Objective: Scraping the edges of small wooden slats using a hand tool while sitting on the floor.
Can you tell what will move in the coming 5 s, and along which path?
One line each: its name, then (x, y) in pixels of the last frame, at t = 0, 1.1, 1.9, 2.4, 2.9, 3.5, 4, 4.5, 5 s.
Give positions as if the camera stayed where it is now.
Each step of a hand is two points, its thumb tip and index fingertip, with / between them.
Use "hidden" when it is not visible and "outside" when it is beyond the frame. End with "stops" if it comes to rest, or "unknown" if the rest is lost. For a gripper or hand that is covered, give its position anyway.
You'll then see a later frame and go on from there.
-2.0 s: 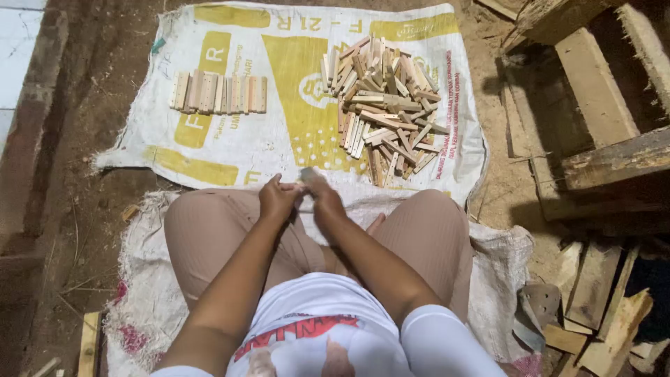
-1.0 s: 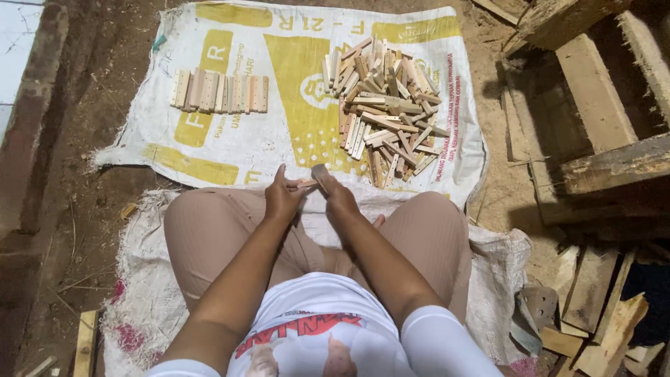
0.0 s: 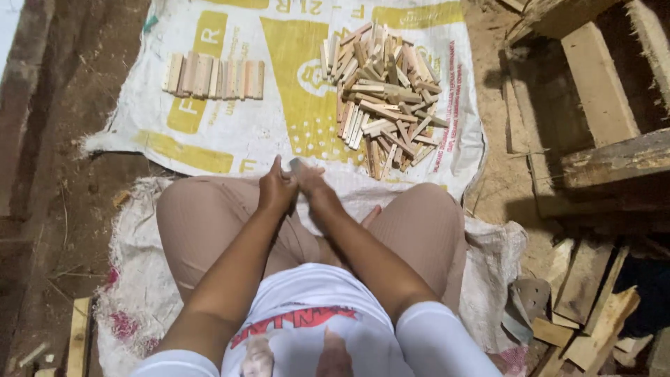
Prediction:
grey flat sanding tool: (298, 168) (312, 167) (320, 167) (319, 167) (324, 168) (321, 164) (297, 168) (322, 164) (305, 168)
left hand: (295, 179)/(279, 158) (304, 181)/(285, 156) (303, 184)/(286, 161) (308, 186)/(287, 156) (305, 184)/(291, 168) (303, 183)/(285, 157) (302, 184)/(287, 160) (304, 177)/(290, 164) (307, 184)/(291, 156)
right hand: (300, 195)/(299, 175) (315, 175)/(305, 168) (322, 171)/(324, 168) (320, 173)/(318, 174) (326, 169)/(328, 164) (327, 182)/(327, 169) (303, 181)/(292, 182) (329, 191)/(324, 166) (305, 181)/(304, 188)

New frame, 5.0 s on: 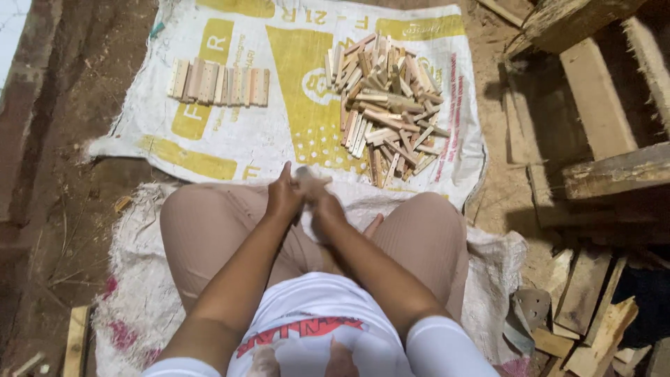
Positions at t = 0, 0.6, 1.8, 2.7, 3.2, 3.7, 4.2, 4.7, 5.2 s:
grey flat sanding tool: (305, 176) (322, 165) (222, 74) (348, 178) (351, 174) (320, 176) (301, 181) (312, 184) (316, 175)
small wooden slat: (311, 181) (304, 176) (216, 96) hidden hidden hidden hidden hidden hidden
small wooden slat: hidden hidden hidden (322, 124) (307, 152) (299, 186) (299, 183) (294, 190) (298, 183)
left hand: (305, 191)/(289, 163) (308, 180)/(289, 163) (225, 112)/(217, 113) (330, 133)/(319, 135) (306, 164)/(299, 165) (292, 195)/(289, 186) (294, 195)/(286, 176) (293, 197)/(286, 185) (301, 190)/(288, 176)
right hand: (305, 189)/(304, 195) (329, 166)/(325, 165) (227, 89)/(226, 77) (349, 192)/(348, 177) (358, 180)/(354, 171) (318, 174)/(321, 180) (300, 183)/(301, 179) (306, 189)/(305, 187) (311, 187)/(308, 181)

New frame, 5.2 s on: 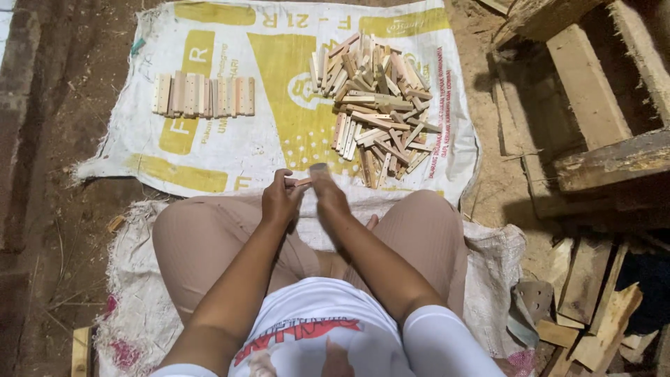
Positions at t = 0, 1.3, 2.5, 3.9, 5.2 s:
left hand: (305, 188)/(291, 176) (303, 192)/(288, 173) (300, 190)/(291, 173) (301, 188)/(291, 164) (310, 190)/(290, 162)
right hand: (314, 185)/(311, 179) (312, 199)/(305, 188) (328, 186)/(321, 168) (316, 178)/(295, 182) (308, 180)/(311, 182)

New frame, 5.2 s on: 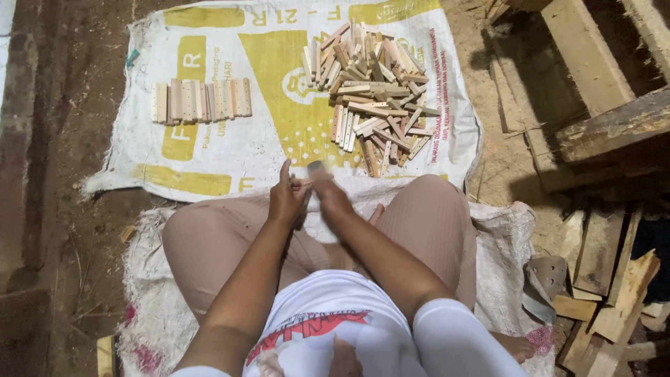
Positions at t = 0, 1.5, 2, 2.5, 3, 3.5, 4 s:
grey flat sanding tool: (316, 171) (315, 170) (300, 177) (323, 168) (297, 177) (312, 172) (321, 162)
right hand: (306, 178)/(310, 180) (317, 191)/(311, 180) (308, 205)/(298, 185) (321, 169)/(324, 173) (304, 193)/(293, 189) (311, 182)/(306, 176) (322, 172)/(316, 166)

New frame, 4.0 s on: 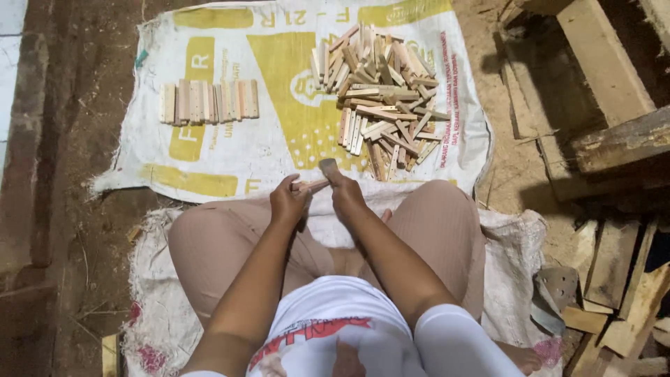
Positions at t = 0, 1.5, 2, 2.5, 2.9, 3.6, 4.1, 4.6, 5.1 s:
grey flat sanding tool: (329, 169) (308, 140) (370, 170) (368, 170) (333, 178) (305, 191) (322, 177) (336, 173) (318, 180)
small wooden slat: (313, 185) (243, 97) hidden hidden hidden hidden hidden hidden hidden
small wooden slat: (343, 126) (343, 126) (341, 138) (323, 184) (313, 186) (321, 189) (315, 188) (317, 189) (321, 186)
left hand: (309, 192)/(299, 177) (251, 116)/(239, 111) (347, 155)/(337, 150) (315, 190)/(311, 182) (314, 194)/(299, 174) (310, 195)/(291, 171) (316, 194)/(293, 171) (316, 195)/(294, 169) (316, 194)/(298, 167)
right hand: (330, 178)/(324, 172) (308, 151)/(306, 135) (378, 180)/(378, 181) (374, 183)/(373, 167) (342, 202)/(330, 178) (310, 209)/(303, 206) (332, 182)/(323, 184) (334, 179)/(335, 176) (315, 186)/(311, 198)

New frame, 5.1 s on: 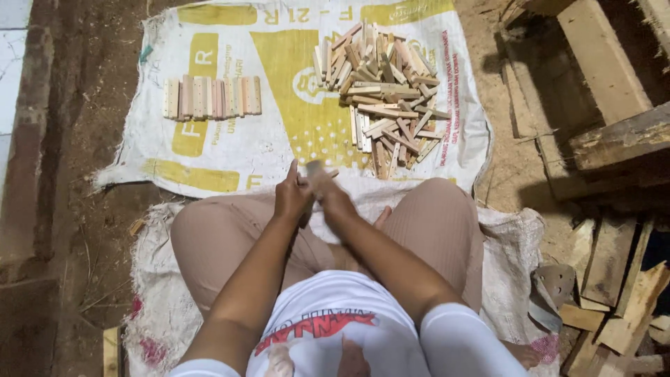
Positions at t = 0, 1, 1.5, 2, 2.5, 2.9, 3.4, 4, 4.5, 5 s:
grey flat sanding tool: (315, 172) (332, 168) (318, 173) (304, 174) (330, 167) (327, 168) (305, 174) (332, 169) (331, 167) (324, 170)
left hand: (313, 187)/(296, 160) (314, 190)/(290, 159) (313, 190)/(292, 159) (307, 189)/(290, 156) (314, 188)/(300, 169) (312, 186)/(296, 164) (305, 188)/(292, 160) (314, 187)/(297, 170) (316, 184)/(307, 174) (314, 189)/(310, 183)
right hand: (311, 177)/(308, 190) (339, 196)/(335, 174) (312, 188)/(313, 181) (312, 199)/(309, 183) (335, 178)/(335, 167) (331, 179)/(327, 173) (306, 205)/(310, 180) (344, 190)/(336, 169) (346, 193)/(334, 170) (332, 192)/(327, 170)

